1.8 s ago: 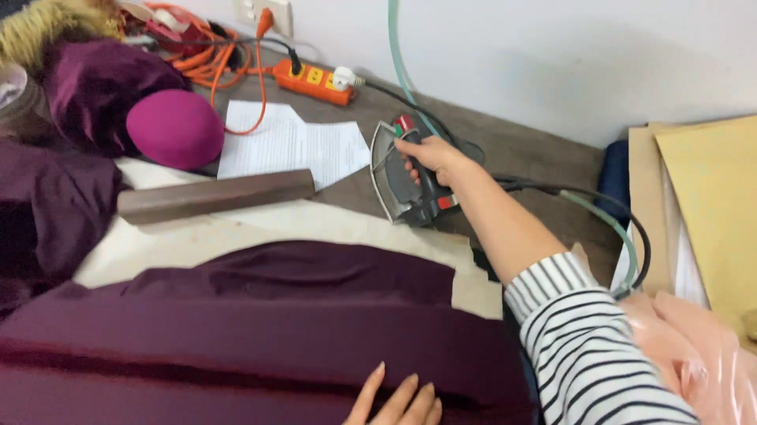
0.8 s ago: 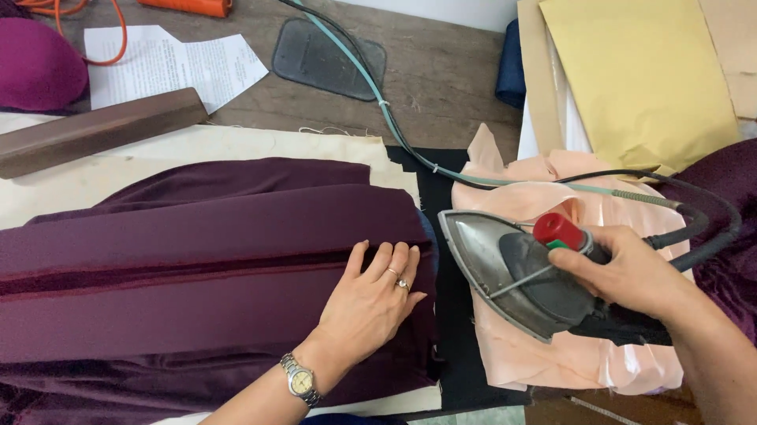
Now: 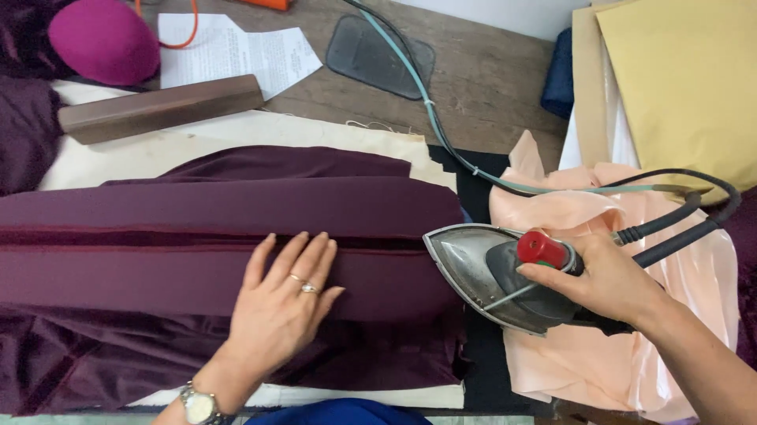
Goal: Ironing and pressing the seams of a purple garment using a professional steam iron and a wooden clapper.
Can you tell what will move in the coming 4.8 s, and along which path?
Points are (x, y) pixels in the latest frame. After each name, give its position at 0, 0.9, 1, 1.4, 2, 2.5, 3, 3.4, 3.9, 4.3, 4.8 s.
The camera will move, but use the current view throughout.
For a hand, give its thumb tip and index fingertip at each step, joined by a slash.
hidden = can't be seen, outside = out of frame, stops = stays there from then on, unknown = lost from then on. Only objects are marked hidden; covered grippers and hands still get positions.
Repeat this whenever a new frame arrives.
steam iron with red knob: (520, 277) (368, 267) (341, 265) (232, 262) (229, 265) (471, 279) (539, 220) (395, 97) (357, 85) (355, 62) (355, 62)
dark wooden clapper: (162, 109) (162, 109) (162, 109) (162, 109) (162, 109) (162, 109) (162, 109) (162, 109) (162, 109) (179, 104) (192, 94)
left hand: (343, 285)/(335, 244) (115, 277)/(88, 237) (90, 276)/(61, 236) (5, 274)/outside outside outside (75, 304)/(38, 269) (98, 362)/(64, 338) (96, 251)/(63, 213) (147, 127)/(132, 84) (164, 122)/(152, 86)
right hand: (522, 268)/(534, 276) (338, 258)/(375, 269) (308, 259)/(348, 267) (186, 257)/(254, 255) (181, 260)/(268, 248) (457, 262)/(473, 265) (524, 175)/(576, 205) (388, 60)/(396, 72) (352, 61)/(365, 53) (401, 192)/(402, 162) (395, 251)/(403, 230)

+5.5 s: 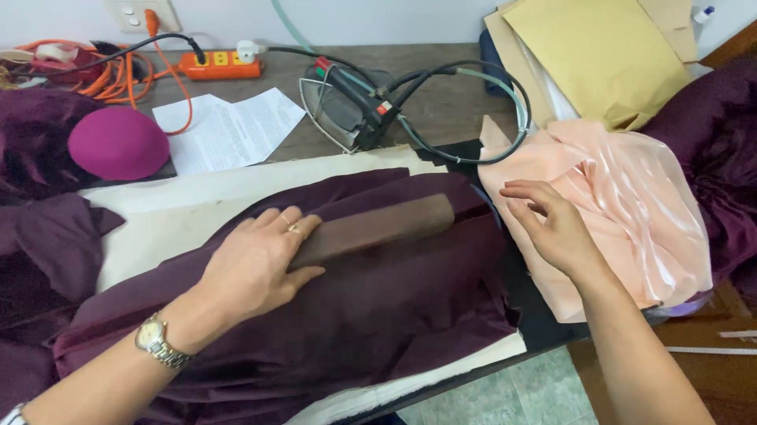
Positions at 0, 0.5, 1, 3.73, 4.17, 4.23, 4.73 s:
dark wooden clapper: (352, 234) (371, 173) (220, 178) (203, 183) stops
purple garment with seams: (313, 295) (313, 295) (313, 295) (351, 296) (347, 209) (356, 210) (346, 261)
left hand: (321, 277)/(318, 222) (337, 212)/(330, 168) (200, 212)/(184, 181) (137, 339)/(128, 342) (106, 198)/(84, 214) (133, 201)/(120, 214) (166, 221)/(160, 240)
right hand: (509, 202)/(500, 190) (529, 195)/(523, 186) (373, 177)/(375, 176) unknown

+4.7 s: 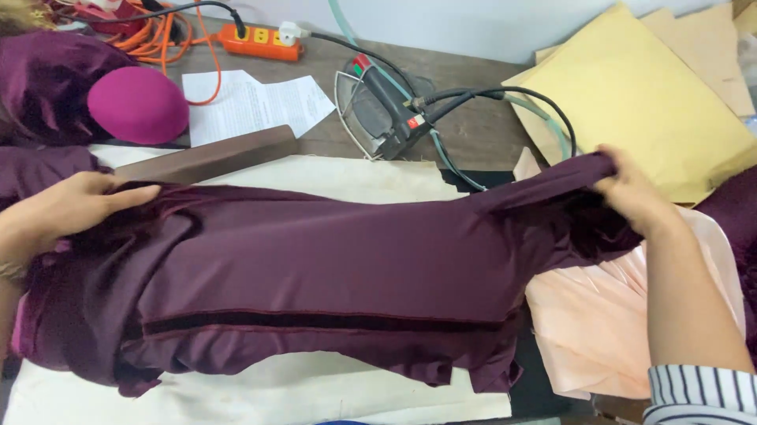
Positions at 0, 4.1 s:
steam iron with red knob: (381, 109) (507, 241)
purple garment with seams: (337, 272) (284, 305)
left hand: (157, 196)/(150, 213) (6, 327)/(10, 304)
right hand: (591, 189)/(591, 151) (522, 218)/(554, 233)

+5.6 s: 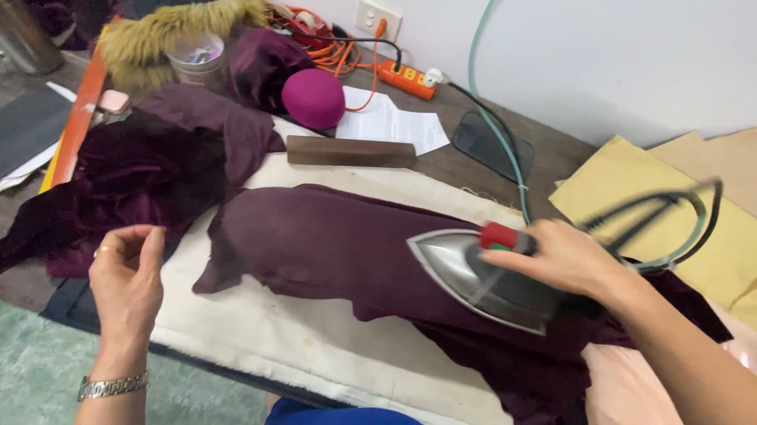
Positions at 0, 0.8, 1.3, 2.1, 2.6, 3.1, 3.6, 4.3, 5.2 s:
steam iron with red knob: (497, 277) (503, 157) (479, 155) (487, 151) stops
purple garment with seams: (378, 260) (378, 260) (378, 260) (424, 241) (461, 299) (535, 285) (513, 293) (516, 301) (520, 287)
left hand: (157, 231)/(153, 234) (251, 245)/(249, 232) (224, 171)/(227, 187) (255, 137)/(250, 141) (315, 244)/(255, 215) (424, 186)/(418, 174) (396, 210)/(374, 199) (438, 268)/(435, 243) (379, 277)/(365, 281)
right hand: (481, 258)/(543, 265) (507, 130)/(512, 144) (481, 133)/(500, 129) (580, 218)/(588, 239) unknown

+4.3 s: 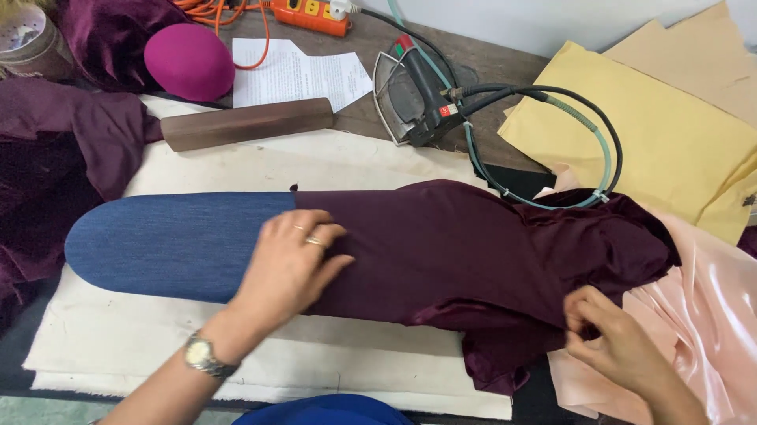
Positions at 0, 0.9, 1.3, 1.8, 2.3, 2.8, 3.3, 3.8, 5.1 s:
steam iron with red knob: (414, 94) (414, 94) (414, 94) (411, 91) (439, 92) (444, 227) (408, 253) (469, 96) (409, 90)
purple garment with seams: (467, 260) (453, 257) (435, 270) (435, 270) (435, 270) (435, 270) (435, 270) (435, 270) (457, 273)
left hand: (350, 260)/(342, 231) (278, 286)/(263, 295) (357, 311)/(377, 299) (328, 319)/(341, 309) (294, 307)/(300, 277) (163, 222)/(156, 222) (163, 199)/(154, 218) (168, 203)/(157, 223) (328, 192)/(318, 188)
right hand: (566, 337)/(575, 336) (449, 187)/(451, 185) (452, 112)/(457, 114) (410, 66)/(422, 72) (426, 49)/(443, 70) (434, 204)/(452, 212) (386, 246)/(425, 239) (448, 47)/(470, 69) (564, 228)/(552, 219)

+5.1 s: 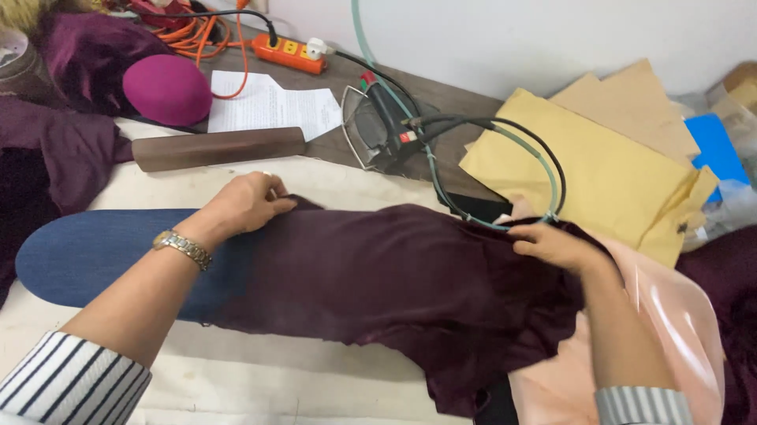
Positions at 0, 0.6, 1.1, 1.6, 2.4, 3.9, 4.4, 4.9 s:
purple garment with seams: (414, 283) (461, 295) outside hidden hidden outside outside outside
purple velvet garment piece: (47, 165) (47, 165) (47, 165) (47, 165) (47, 165) (113, 257) (199, 244) (290, 266)
left hand: (292, 206)/(284, 202) (314, 328)/(324, 306) outside/(140, 424) unknown
right hand: (512, 243)/(503, 236) (641, 127)/(642, 127) unknown

